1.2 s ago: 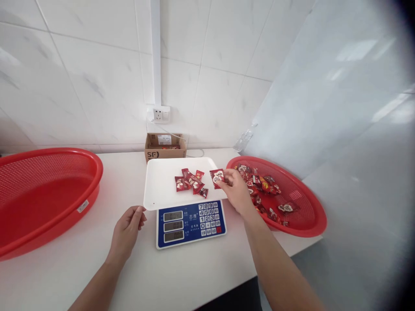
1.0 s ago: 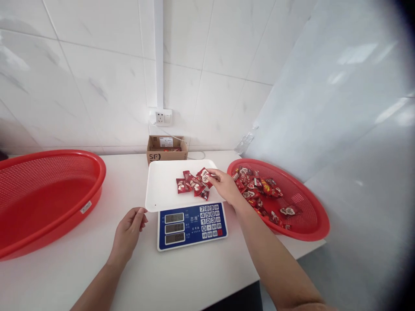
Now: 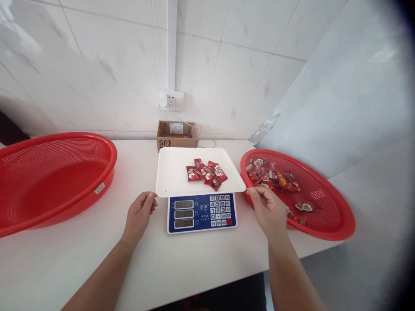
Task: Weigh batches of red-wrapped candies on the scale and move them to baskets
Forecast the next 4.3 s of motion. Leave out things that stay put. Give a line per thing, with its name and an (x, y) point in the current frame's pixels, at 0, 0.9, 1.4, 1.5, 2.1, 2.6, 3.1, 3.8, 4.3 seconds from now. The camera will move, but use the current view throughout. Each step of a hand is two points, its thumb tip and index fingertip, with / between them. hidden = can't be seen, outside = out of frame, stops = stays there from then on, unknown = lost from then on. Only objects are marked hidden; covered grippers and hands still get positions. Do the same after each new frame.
dark red oblong candy packet: (211, 166) (223, 160) (266, 179) (280, 183) (295, 192) (202, 183) (198, 186) stops
right hand: (251, 189)/(249, 193) (223, 169)/(227, 163) (257, 177)/(264, 175) (266, 179)/(273, 176) (284, 188)/(285, 183) (203, 189)/(199, 186) (210, 171)/(201, 169) (203, 176)/(198, 174) (203, 176)/(201, 175)

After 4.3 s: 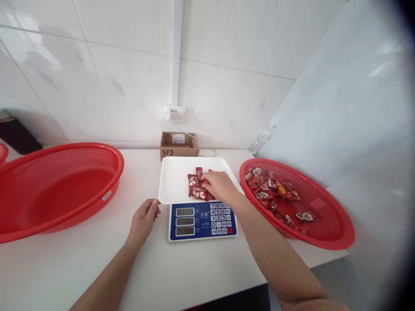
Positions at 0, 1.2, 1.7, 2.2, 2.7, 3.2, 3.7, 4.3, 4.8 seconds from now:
dark red oblong candy packet: (199, 193) (199, 193) (199, 193) (199, 193) (199, 193) (199, 193) (199, 193) (198, 181) (97, 168)
bright red candy with gold lettering: (204, 182) (237, 174) (240, 184) (194, 178) (194, 178) (194, 178) (194, 178) hidden hidden
left hand: (157, 201)/(161, 207) (158, 200)/(161, 207) (158, 200)/(161, 207) (157, 200)/(160, 207) (157, 200)/(161, 207) (157, 200)/(160, 206) (182, 205)/(181, 193) (197, 183)/(201, 177) (108, 165)/(103, 165)
right hand: (204, 183)/(201, 183) (241, 173)/(245, 170) (240, 175)/(240, 172) (219, 176)/(214, 167) (219, 184)/(217, 173) (243, 209)/(242, 201) (251, 225)/(250, 219) (251, 225)/(246, 220) (253, 225)/(246, 221)

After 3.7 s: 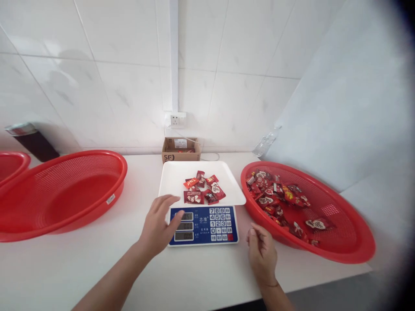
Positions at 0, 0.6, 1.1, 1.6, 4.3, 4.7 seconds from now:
dark red oblong candy packet: (193, 197) (194, 186) (99, 174) (100, 199) hidden hidden
handful of red-wrapped candies: hidden hidden hidden hidden (277, 210) (266, 174)
left hand: (178, 210)/(178, 198) (195, 188)/(200, 182) (111, 170)/(107, 171) unknown
right hand: (251, 232)/(251, 226) (251, 233)/(247, 227) (253, 233)/(247, 228) (253, 232)/(247, 226) (283, 219)/(276, 213) (262, 174)/(260, 172)

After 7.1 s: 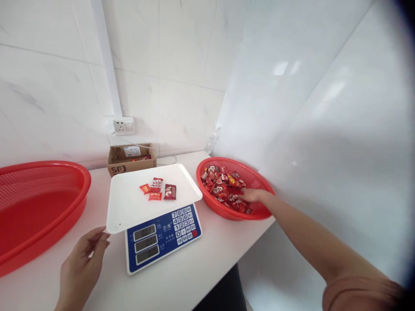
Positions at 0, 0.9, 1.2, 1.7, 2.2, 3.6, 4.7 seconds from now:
bunch of red and white candy packets: hidden (228, 201) (235, 174) (169, 178) (168, 176) (158, 191) (158, 191)
right hand: (231, 200)/(234, 192) (231, 204)/(228, 201) (230, 179)/(229, 173) (166, 187)/(164, 178) (162, 182)/(163, 177) (157, 179)/(163, 178) (223, 186)/(226, 178)

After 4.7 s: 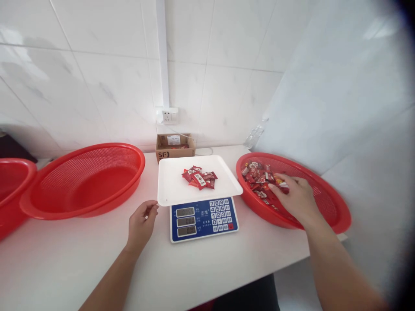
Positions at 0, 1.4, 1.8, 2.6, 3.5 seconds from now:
bunch of red and white candy packets: (200, 178) (196, 174) (185, 169) (94, 198) (94, 198)
left hand: (156, 206)/(157, 205) (211, 187)/(208, 176) (193, 174)/(194, 170) (182, 182)/(176, 169) (146, 167)/(149, 167)
right hand: (270, 183)/(275, 175) (253, 215)/(248, 212) stops

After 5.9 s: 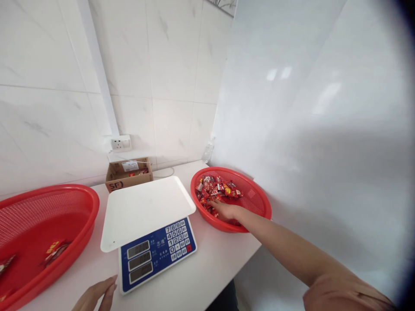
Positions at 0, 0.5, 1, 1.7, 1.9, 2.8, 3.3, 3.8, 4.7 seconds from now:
red candy packet with white label: hidden hidden (234, 206) (145, 213) stops
bunch of red and gold candy packets: hidden (218, 198) (229, 185) (158, 191) (162, 193) (159, 210) stops
right hand: (218, 218)/(208, 203) (222, 204)/(213, 197) (224, 190)/(226, 183) (152, 197)/(156, 187) (156, 196)/(160, 190) (154, 211)/(155, 208) (213, 199)/(215, 199) (225, 213)/(217, 208) (171, 205)/(166, 194)

